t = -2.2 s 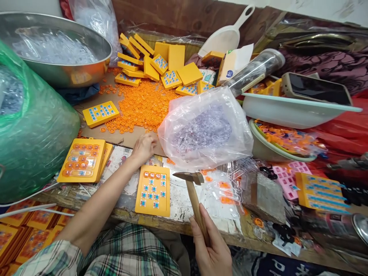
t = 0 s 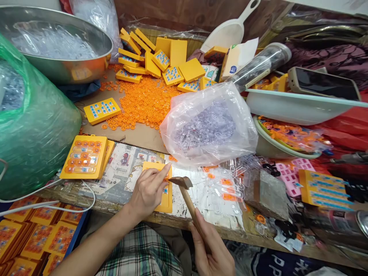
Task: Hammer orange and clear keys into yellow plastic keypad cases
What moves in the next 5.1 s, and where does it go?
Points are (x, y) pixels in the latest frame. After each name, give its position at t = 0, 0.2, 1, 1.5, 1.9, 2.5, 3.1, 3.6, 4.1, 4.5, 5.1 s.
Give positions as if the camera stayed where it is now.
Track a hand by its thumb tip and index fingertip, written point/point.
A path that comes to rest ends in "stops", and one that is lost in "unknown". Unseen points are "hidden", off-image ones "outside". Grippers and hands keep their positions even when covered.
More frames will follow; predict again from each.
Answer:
wooden-handled hammer: (188, 201) (186, 200) (205, 197) (202, 200) (196, 198) (181, 207) (201, 202) (194, 203) (177, 211) (170, 211) (194, 203)
left hand: (165, 180)/(171, 162) (166, 181)/(172, 163) (164, 147)/(169, 151) (163, 148)/(166, 151) (156, 143)/(158, 143) (154, 186)/(162, 175) (166, 159)/(173, 162) (156, 147)/(160, 147) (143, 190)/(149, 177) (143, 190)/(149, 176) (136, 131)/(140, 128)
right hand: (194, 230)/(196, 210) (195, 230)/(195, 208) (201, 221)/(209, 207) (197, 224)/(204, 210) (193, 220)/(199, 205) (190, 237)/(192, 218) (196, 229)/(204, 211) (192, 228)/(199, 210) (184, 238)/(185, 219) (181, 238)/(177, 216) (195, 230)/(201, 214)

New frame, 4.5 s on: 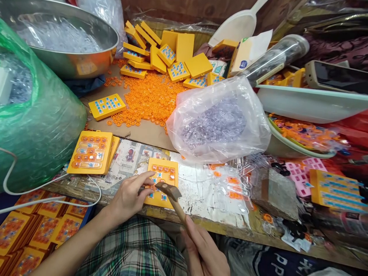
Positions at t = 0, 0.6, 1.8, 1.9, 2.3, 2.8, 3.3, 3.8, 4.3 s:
wooden-handled hammer: (177, 208) (201, 201) (185, 213) (179, 210) (221, 205) (213, 201) (212, 200) (200, 209) (187, 211)
left hand: (149, 186)/(155, 173) (142, 127)/(145, 124) (156, 188)/(163, 174) (156, 188)/(163, 175) (180, 164)/(181, 168) (192, 160)/(190, 160) (161, 141)/(163, 141) (163, 186)/(176, 173) (161, 189)/(169, 171)
right hand: (188, 235)/(185, 213) (202, 227)/(209, 212) (197, 240)/(193, 219) (195, 240)/(190, 218) (215, 230)/(225, 215) (207, 221)/(215, 208) (205, 220)/(216, 207) (199, 234)/(205, 217) (200, 244)/(197, 222)

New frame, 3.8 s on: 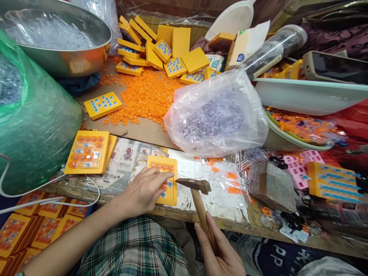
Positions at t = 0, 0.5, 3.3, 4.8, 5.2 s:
wooden-handled hammer: (199, 205) (186, 208) hidden hidden (200, 192)
left hand: (162, 184)/(174, 171) (160, 187)/(167, 168) (148, 192)/(147, 177) (39, 95)/(27, 91) (18, 87)/(22, 79)
right hand: (198, 230)/(204, 212) (199, 240)/(196, 217) unknown

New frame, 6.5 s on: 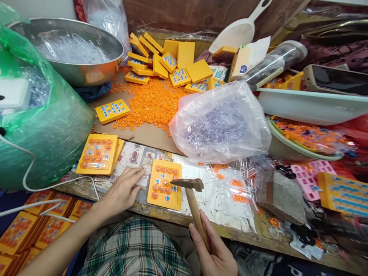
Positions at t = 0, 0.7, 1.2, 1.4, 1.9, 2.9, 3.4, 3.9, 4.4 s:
wooden-handled hammer: (193, 203) (180, 198) (172, 195) (178, 197) (179, 198) (201, 189) (196, 169) stops
yellow keypad case with orange keys: (165, 184) (165, 184) (165, 184) (165, 184) (165, 184) (162, 185) (161, 189) (166, 193) (166, 194)
left hand: (139, 182)/(147, 171) (136, 183)/(148, 179) (152, 179)/(161, 162) (152, 181)/(162, 160) (153, 179)/(160, 156) (165, 179)/(160, 165) (159, 183)/(154, 168) (163, 187)/(162, 173) (162, 183)/(162, 175)
right hand: (192, 229)/(196, 211) (186, 227)/(189, 209) (184, 224)/(182, 203) (191, 227)/(191, 206) (193, 229)/(190, 207) (198, 196)/(197, 182) (215, 171)/(206, 169) (183, 191)/(181, 185) (172, 187)/(177, 175)

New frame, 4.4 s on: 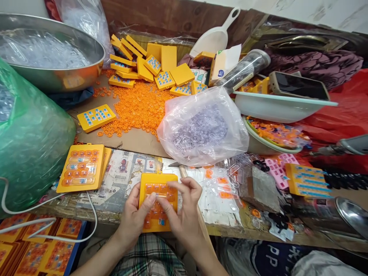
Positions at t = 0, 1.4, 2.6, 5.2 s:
yellow keypad case with orange keys: (158, 202) (156, 192) (158, 194) (89, 160)
stack of filled yellow keypad cases: (83, 168) (83, 168) (83, 168) (89, 175)
left hand: (153, 192)/(152, 182) (152, 189)/(151, 175) (164, 204)/(156, 189) (81, 163)/(86, 152)
right hand: (163, 195)/(167, 182) (193, 138)/(188, 127) (167, 200)/(168, 182) unknown

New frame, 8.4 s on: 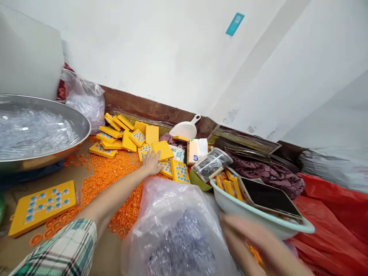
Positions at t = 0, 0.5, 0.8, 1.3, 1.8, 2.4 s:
yellow keypad case with blue switches: (145, 152) (144, 150) (142, 151) (125, 155) (111, 163) (101, 176)
yellow keypad case with blue switches: (166, 168) (166, 168) (160, 160) (147, 165) (93, 201) outside
yellow keypad case with blue switches: (180, 172) hidden hidden hidden (93, 188) (77, 268)
plain-backed yellow keypad case: (163, 150) (163, 150) (159, 145) (154, 148) stops
left hand: (163, 166)/(159, 151) (164, 155)/(157, 146) (154, 153)/(155, 146) (135, 156)/(140, 150) (91, 165)/(94, 155) (53, 224)/(56, 204)

